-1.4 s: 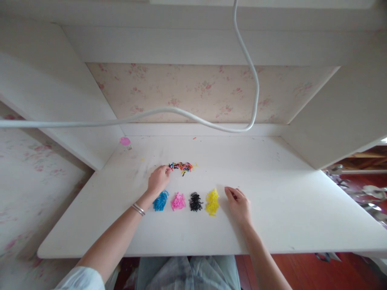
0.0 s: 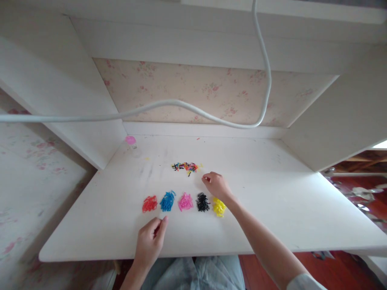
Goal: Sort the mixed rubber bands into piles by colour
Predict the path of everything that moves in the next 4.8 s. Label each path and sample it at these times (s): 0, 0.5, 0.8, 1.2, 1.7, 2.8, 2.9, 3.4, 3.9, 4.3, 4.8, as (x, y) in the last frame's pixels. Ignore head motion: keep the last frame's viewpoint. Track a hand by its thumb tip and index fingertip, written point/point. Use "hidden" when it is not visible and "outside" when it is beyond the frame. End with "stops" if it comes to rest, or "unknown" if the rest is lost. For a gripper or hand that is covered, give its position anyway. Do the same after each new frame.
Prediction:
red rubber band: hidden hidden (200, 168) (192, 175) (150, 199) hidden hidden hidden hidden hidden hidden
red rubber band: hidden hidden hidden hidden hidden hidden hidden (176, 167) (159, 181) (147, 201) hidden
left hand: (166, 220)/(159, 236) (167, 221)/(162, 235) (167, 220)/(163, 234) (168, 222)/(163, 234) (168, 223)/(164, 236) (179, 174)/(176, 176) (179, 171)/(176, 173) (177, 169)/(175, 169) (158, 183)/(158, 182) (145, 205)/(145, 202) (143, 223)/(143, 220)
right hand: (205, 178)/(203, 179) (197, 170)/(196, 173) (203, 168)/(201, 172) (195, 175)/(193, 178) (155, 198)/(156, 204) (238, 205)/(234, 205) (238, 205)/(234, 206) (238, 206)/(233, 206) (236, 203)/(233, 202) (220, 181)/(217, 184) (204, 167)/(202, 168)

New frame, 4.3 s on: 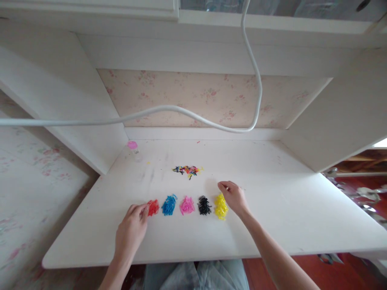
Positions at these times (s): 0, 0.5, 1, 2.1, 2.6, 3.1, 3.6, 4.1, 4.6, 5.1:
yellow rubber band: hidden (202, 169) (218, 183) hidden hidden hidden hidden hidden hidden hidden
black rubber band: (190, 177) (190, 177) (190, 177) (190, 177) (191, 176) (194, 181) (202, 201) hidden hidden hidden
yellow rubber band: hidden hidden hidden hidden hidden hidden hidden (202, 170) (200, 169) (212, 176)
left hand: (147, 209)/(147, 207) (145, 227)/(145, 224) (148, 228)/(148, 223) (191, 185)/(189, 184) (190, 179)/(188, 180) (194, 184)/(192, 185) (201, 204)/(200, 208) (171, 213)/(170, 211) (158, 221)/(158, 219) (160, 222)/(159, 219)
right hand: (221, 184)/(218, 187) (205, 170)/(203, 171) (220, 184)/(218, 185) (235, 204)/(230, 205) (236, 203)/(230, 205) (237, 203)/(231, 205) (236, 203)/(230, 205) (224, 189)/(221, 191) (203, 172)/(200, 171) (215, 176)/(212, 178)

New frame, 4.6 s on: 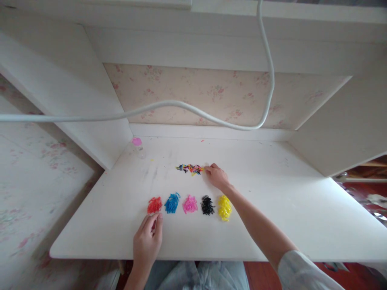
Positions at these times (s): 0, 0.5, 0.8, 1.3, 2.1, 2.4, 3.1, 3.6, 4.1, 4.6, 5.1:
yellow rubber band: (204, 168) (216, 176) (229, 195) hidden hidden hidden hidden hidden hidden hidden hidden
yellow rubber band: hidden hidden hidden hidden (194, 173) (194, 175) (194, 174) (196, 174) (206, 196) (211, 204) (222, 208)
left hand: (161, 219)/(161, 217) (162, 219)/(162, 216) (163, 220)/(164, 217) (179, 207)/(179, 207) (194, 176)/(192, 176) (192, 177)/(192, 177) (193, 175)/(191, 177) (196, 176)/(195, 179) (205, 196)/(205, 201) (207, 207)/(208, 207) (219, 211)/(218, 213)
right hand: (207, 171)/(204, 170) (219, 176)/(216, 178) (232, 196)/(229, 197) (241, 201)/(236, 201) (242, 200)/(236, 200) (242, 200)/(236, 201) (242, 200)/(236, 201) (238, 198)/(232, 198) (211, 199)/(206, 202) (234, 206)/(229, 205) (238, 210)/(232, 208)

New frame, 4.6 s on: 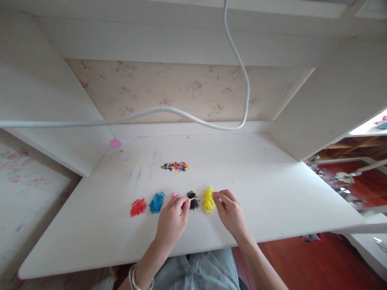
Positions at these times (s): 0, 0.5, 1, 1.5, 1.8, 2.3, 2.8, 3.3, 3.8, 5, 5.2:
yellow rubber band: (192, 199) (203, 202) (213, 193) hidden hidden hidden hidden hidden hidden hidden hidden
yellow rubber band: hidden hidden hidden hidden hidden (176, 173) (197, 180) (215, 198) hidden hidden hidden
yellow rubber band: hidden hidden hidden hidden hidden hidden hidden hidden (188, 167) (193, 170) (211, 189)
left hand: (188, 202)/(190, 203) (200, 205)/(200, 207) (212, 198)/(212, 200) (186, 218)/(186, 222) (159, 224)/(152, 242) (161, 224)/(156, 240) (163, 224)/(158, 240) (166, 226)/(159, 241) (182, 185)/(180, 190) (193, 174)/(192, 176) (208, 188)/(207, 191)
right hand: (215, 198)/(211, 198) (219, 202)/(215, 200) (225, 201)/(220, 203) (224, 198)/(220, 201) (200, 183)/(197, 185) (174, 175)/(176, 176) (200, 180)/(197, 182) (219, 200)/(216, 198) (224, 197)/(221, 198) stops

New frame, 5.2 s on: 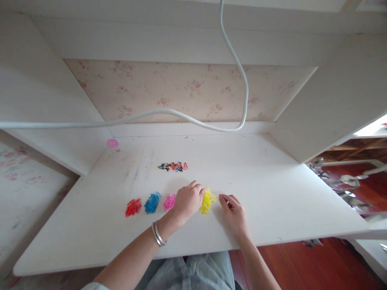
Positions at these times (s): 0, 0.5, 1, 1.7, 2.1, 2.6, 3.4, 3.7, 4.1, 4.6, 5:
red rubber band: hidden hidden hidden hidden hidden hidden hidden (185, 168) (184, 164) (179, 183) (153, 199)
left hand: (204, 189)/(202, 192) (194, 192)/(195, 197) (142, 224)/(141, 233) (145, 226)/(145, 232) (145, 226)/(145, 232) (146, 226)/(145, 233) (146, 226)/(146, 233) (147, 226)/(146, 232) (147, 226)/(146, 233) (148, 226)/(146, 233) (147, 227)/(146, 236)
right hand: (222, 197)/(218, 199) (221, 198)/(217, 199) (196, 178)/(194, 179) (188, 169)/(187, 170) (189, 166)/(188, 169) (186, 176)/(184, 179) (186, 174)/(185, 176) (185, 170)/(185, 172) (185, 167)/(186, 169) (183, 183)/(183, 185) (158, 201)/(159, 204)

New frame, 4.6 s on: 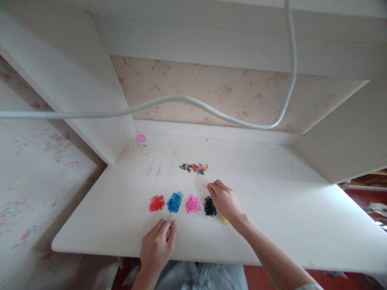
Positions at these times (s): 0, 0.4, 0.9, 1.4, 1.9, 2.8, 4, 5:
red rubber band: (206, 186) (182, 199) (163, 201) hidden hidden hidden hidden hidden
red rubber band: hidden hidden hidden hidden hidden (188, 167) (165, 186) hidden
left hand: (174, 225)/(171, 232) (174, 226)/(171, 235) (174, 228)/(170, 240) (188, 204)/(187, 204) (198, 172)/(194, 173) (190, 167)/(187, 167) (163, 189)/(162, 189) (140, 214)/(142, 212)
right hand: (209, 187)/(208, 189) (187, 202)/(185, 205) (173, 201)/(171, 205) (246, 209)/(242, 209) (245, 207)/(239, 207) (246, 208)/(239, 207) (244, 209)/(239, 208) (190, 174)/(189, 176)

